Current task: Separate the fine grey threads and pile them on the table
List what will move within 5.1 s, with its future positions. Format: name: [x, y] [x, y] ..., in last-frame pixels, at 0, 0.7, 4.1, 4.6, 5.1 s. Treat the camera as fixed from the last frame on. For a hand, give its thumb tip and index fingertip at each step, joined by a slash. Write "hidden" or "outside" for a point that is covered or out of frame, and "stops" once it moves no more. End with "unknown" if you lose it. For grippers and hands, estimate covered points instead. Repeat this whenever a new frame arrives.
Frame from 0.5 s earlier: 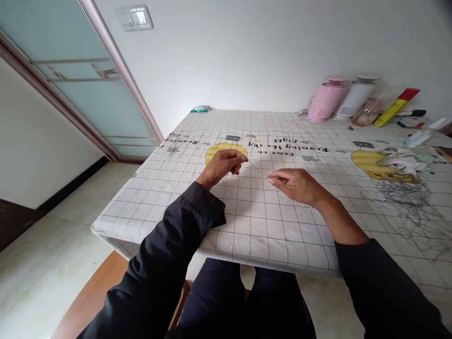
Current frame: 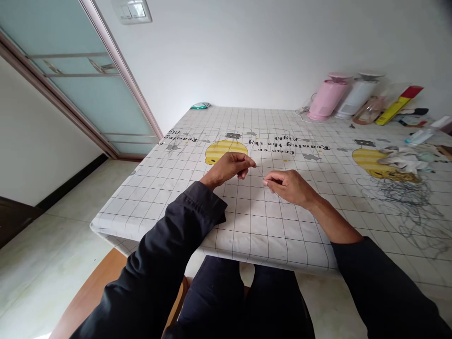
fine grey thread: [260, 174] [280, 168] hidden [407, 181] outside
left hand: [257, 162]/[254, 169] [267, 190]/[252, 197] [275, 200]/[260, 202] stops
right hand: [262, 181]/[270, 191] [283, 164]/[284, 172] unknown

